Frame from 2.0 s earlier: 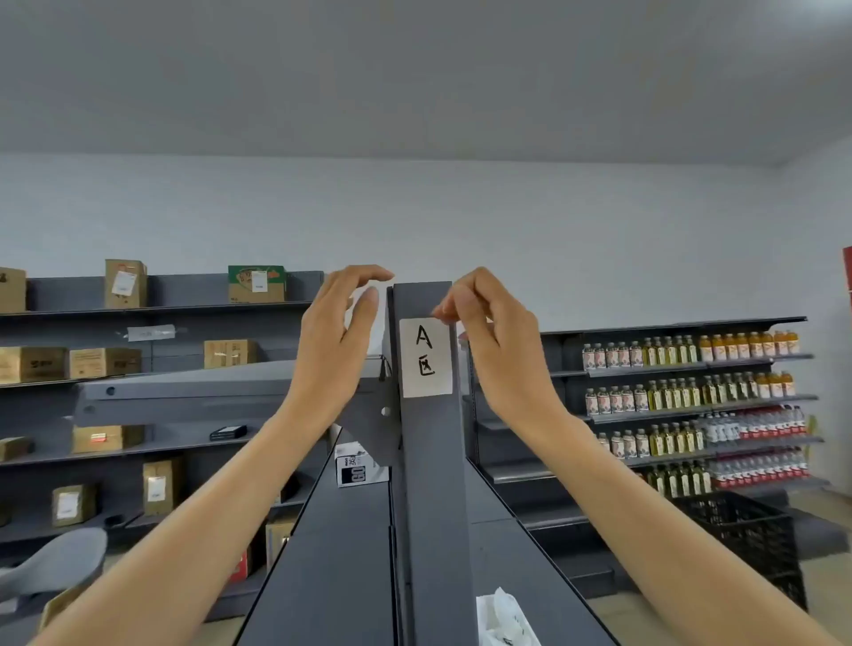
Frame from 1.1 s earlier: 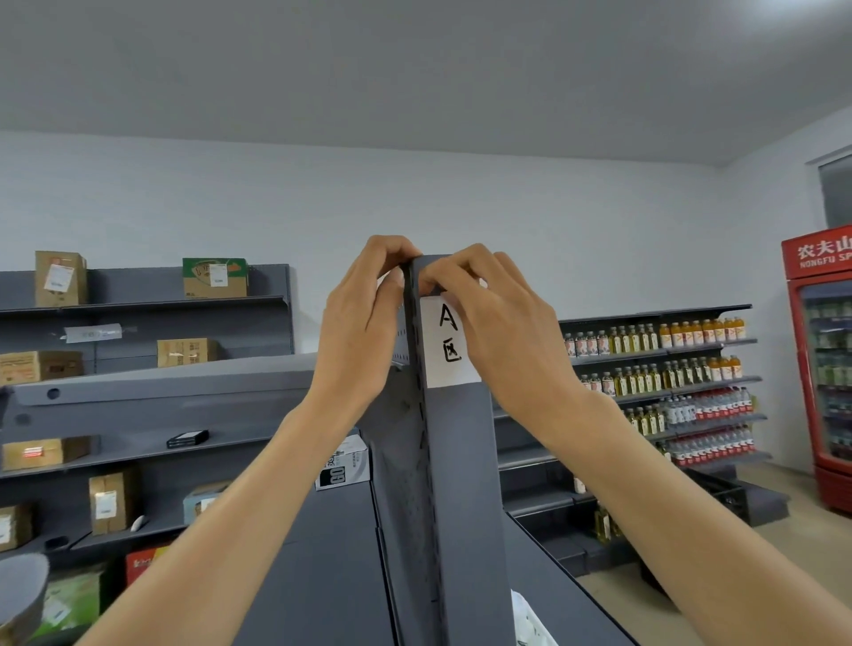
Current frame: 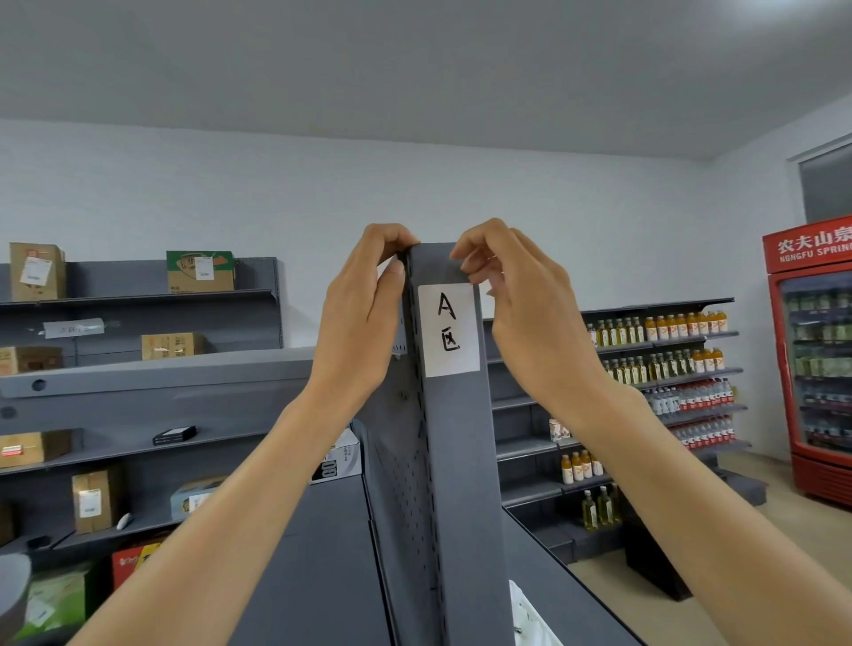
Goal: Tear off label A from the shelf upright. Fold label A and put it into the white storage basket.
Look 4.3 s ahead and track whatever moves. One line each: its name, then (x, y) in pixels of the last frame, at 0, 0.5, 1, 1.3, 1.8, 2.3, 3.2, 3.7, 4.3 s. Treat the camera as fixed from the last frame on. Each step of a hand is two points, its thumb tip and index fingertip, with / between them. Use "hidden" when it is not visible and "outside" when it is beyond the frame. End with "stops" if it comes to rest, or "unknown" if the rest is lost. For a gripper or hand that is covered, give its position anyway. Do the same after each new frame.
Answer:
white paper label marked A: (449, 329) (449, 329) (449, 329) (448, 331) (450, 331) (450, 339) (511, 336) (590, 384) (621, 568)
left hand: (389, 265)/(413, 246) (391, 264)/(413, 247) (390, 263)/(413, 245) (389, 265)/(414, 244) (389, 265)/(415, 246) (390, 268)/(413, 246) (408, 280)/(425, 238) (609, 388)/(618, 375) (622, 588)/(633, 558)
right hand: (507, 303)/(461, 259) (523, 315)/(463, 261) (473, 293)/(455, 249) (481, 296)/(464, 258) (464, 306)/(460, 248) (466, 316)/(458, 246) (529, 309)/(537, 209) (597, 360)/(609, 279) (649, 549)/(648, 447)

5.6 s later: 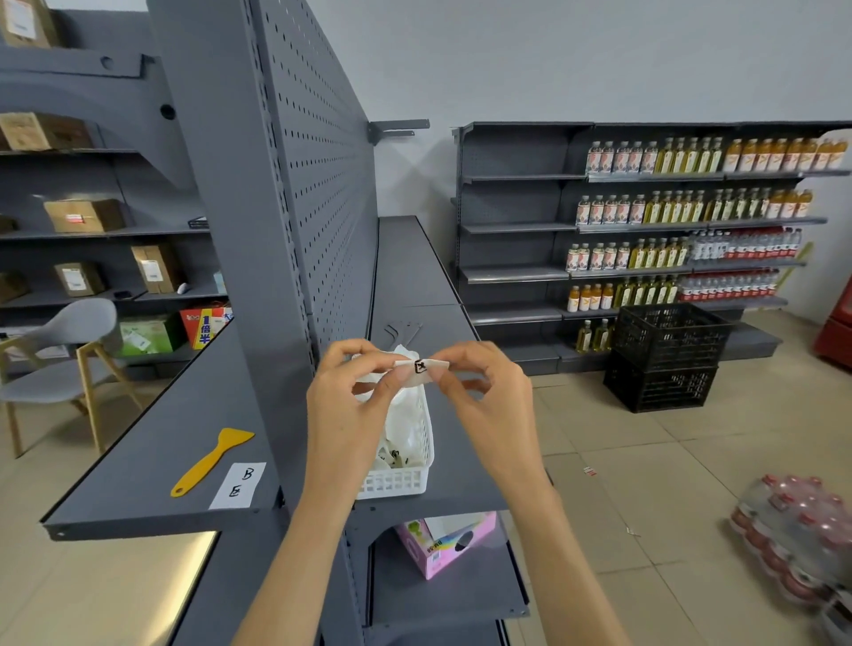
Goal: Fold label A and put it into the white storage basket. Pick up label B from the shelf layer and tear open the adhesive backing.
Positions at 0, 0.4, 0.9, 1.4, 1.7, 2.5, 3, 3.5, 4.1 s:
white paper label marked A: (419, 369) (407, 369) (409, 379) (410, 388) (398, 392) hidden hidden hidden hidden
left hand: (407, 364)/(416, 359) (402, 358)/(405, 355) (417, 378)/(412, 389) (407, 384)/(405, 383) (389, 389)/(404, 380) (268, 392)/(295, 385) (187, 426)/(212, 417) (233, 479)/(233, 456) (239, 483)/(238, 462)
right hand: (431, 365)/(427, 364) (423, 374)/(410, 353) (422, 400)/(410, 386) (419, 392)/(421, 366) (405, 397)/(408, 377) (390, 385)/(379, 384) (209, 403)/(193, 427) (264, 470)/(262, 444) (259, 470)/(254, 453)

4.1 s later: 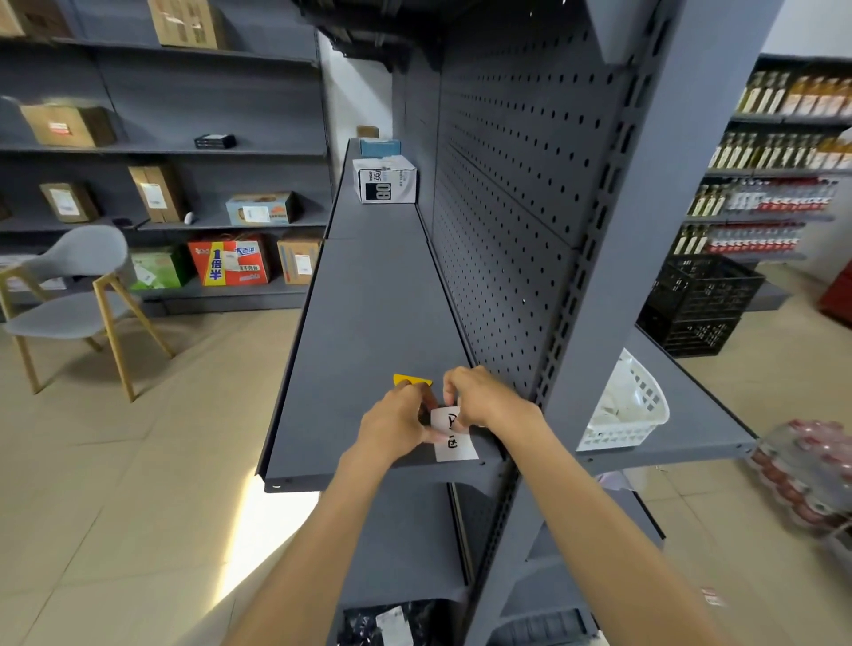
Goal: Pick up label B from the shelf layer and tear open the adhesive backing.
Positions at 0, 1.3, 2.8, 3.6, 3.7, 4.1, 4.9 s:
white paper label marked B: (453, 434) (482, 395) (590, 428) (625, 439) (629, 440) (647, 446) (659, 441)
left hand: (447, 434)/(432, 411) (489, 365)/(491, 371) (591, 405)/(598, 403) (632, 409)/(626, 413) (622, 413)/(618, 406) (650, 407)/(639, 410) (664, 408)/(650, 415)
right hand: (465, 421)/(452, 402) (525, 364)/(519, 386) (617, 391)/(614, 406) (634, 405)/(639, 415) (636, 405)/(639, 413) (652, 403)/(653, 415) (658, 398)/(664, 410)

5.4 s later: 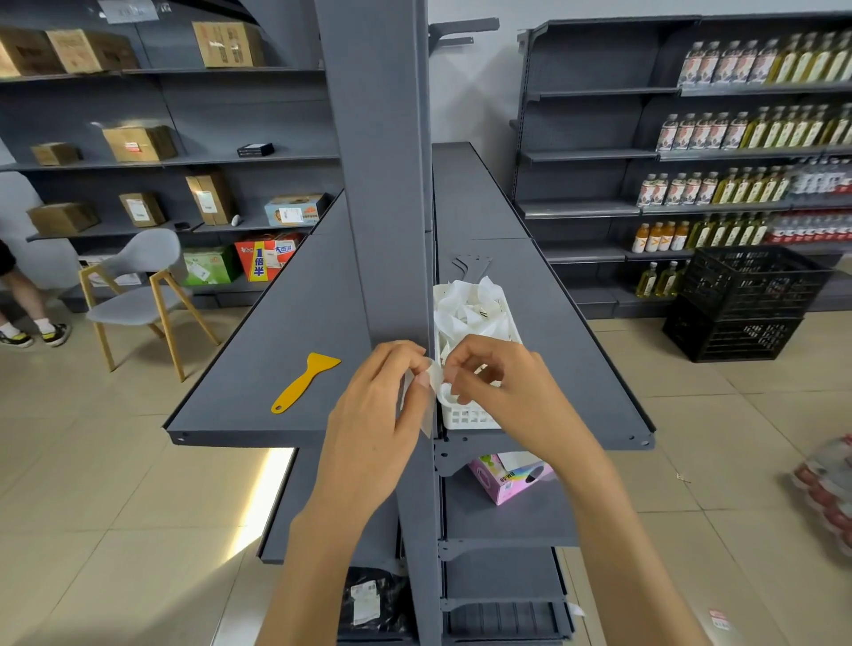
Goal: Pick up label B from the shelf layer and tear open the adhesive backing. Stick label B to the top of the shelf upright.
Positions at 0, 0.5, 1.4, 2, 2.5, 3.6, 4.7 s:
white paper label marked B: (430, 398) (435, 376) (445, 330) (430, 334) (394, 228) outside outside
white label backing paper: (449, 393) (457, 376) hidden hidden hidden hidden hidden
left hand: (421, 372)/(430, 379) (427, 361)/(438, 366) (405, 334)/(417, 341) (395, 337)/(405, 340) (383, 239)/(399, 238) outside outside
right hand: (454, 373)/(447, 384) (477, 379)/(477, 394) (518, 344)/(509, 352) (510, 301)/(493, 343) (394, 276)/(421, 230) outside outside

